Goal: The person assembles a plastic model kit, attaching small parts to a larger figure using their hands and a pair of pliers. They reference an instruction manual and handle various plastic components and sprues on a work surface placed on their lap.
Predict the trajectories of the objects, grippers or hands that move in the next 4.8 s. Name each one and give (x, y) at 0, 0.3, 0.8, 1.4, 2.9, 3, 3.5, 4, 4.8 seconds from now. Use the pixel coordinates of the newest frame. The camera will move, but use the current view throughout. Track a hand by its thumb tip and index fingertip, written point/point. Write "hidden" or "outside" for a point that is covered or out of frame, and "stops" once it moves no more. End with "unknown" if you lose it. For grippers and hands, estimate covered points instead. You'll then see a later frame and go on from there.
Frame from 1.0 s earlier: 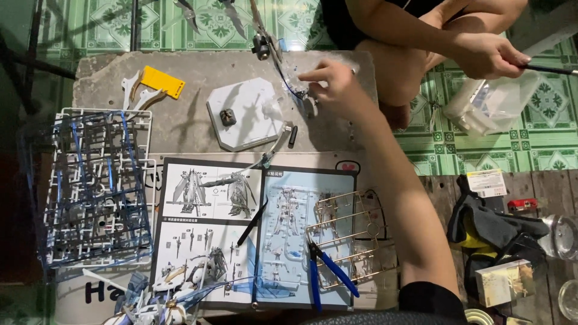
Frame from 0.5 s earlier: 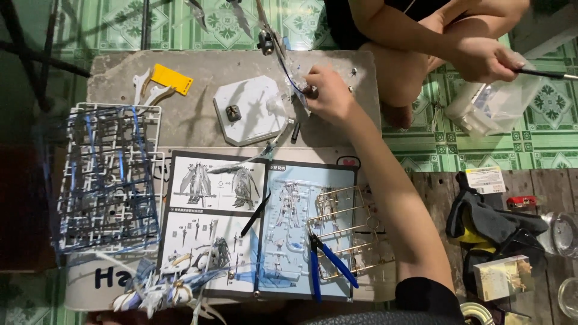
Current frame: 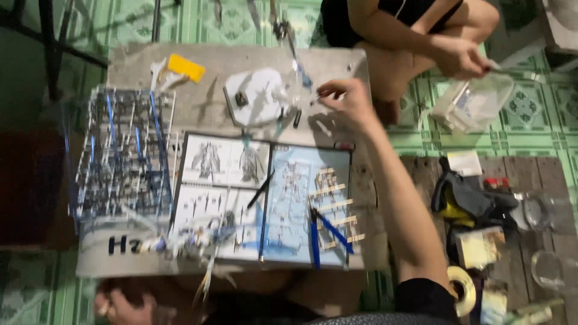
small white and grey model part: (321, 95) (311, 153) (283, 315) (290, 316) (276, 307) (276, 307) (279, 313) (280, 318) outside
blue-handled nipper pliers: (322, 231) (322, 231) (322, 231) (322, 231) (320, 319) (316, 324) (319, 324) outside outside
left hand: (145, 300)/(123, 291) (210, 321)/(215, 312) outside/(280, 306) (287, 324)/(286, 313) (274, 316)/(268, 308) (274, 316)/(269, 308) (276, 323)/(270, 314) outside/(278, 311) outside
right hand: (322, 100)/(319, 93) (341, 171)/(337, 160) outside/(286, 312) outside/(294, 304) outside/(317, 293) outside/(314, 301) outside/(306, 299) outside outside

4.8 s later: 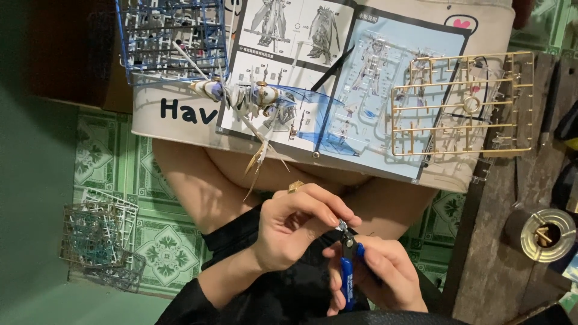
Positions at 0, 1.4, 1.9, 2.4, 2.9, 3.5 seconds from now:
small white and grey model part: (342, 226) (337, 242) (336, 242) (337, 243) hidden hidden
left hand: (334, 225)/(331, 226) (331, 236)/(326, 246) (330, 238)/(326, 247) (329, 240)/(326, 247) (329, 242)/(329, 249) (336, 251)/(340, 236)
right hand: (370, 249)/(329, 250) (364, 274)/(343, 250) (361, 274)/(344, 253) (362, 274)/(342, 251) (360, 271)/(339, 251) (359, 271)/(339, 245)

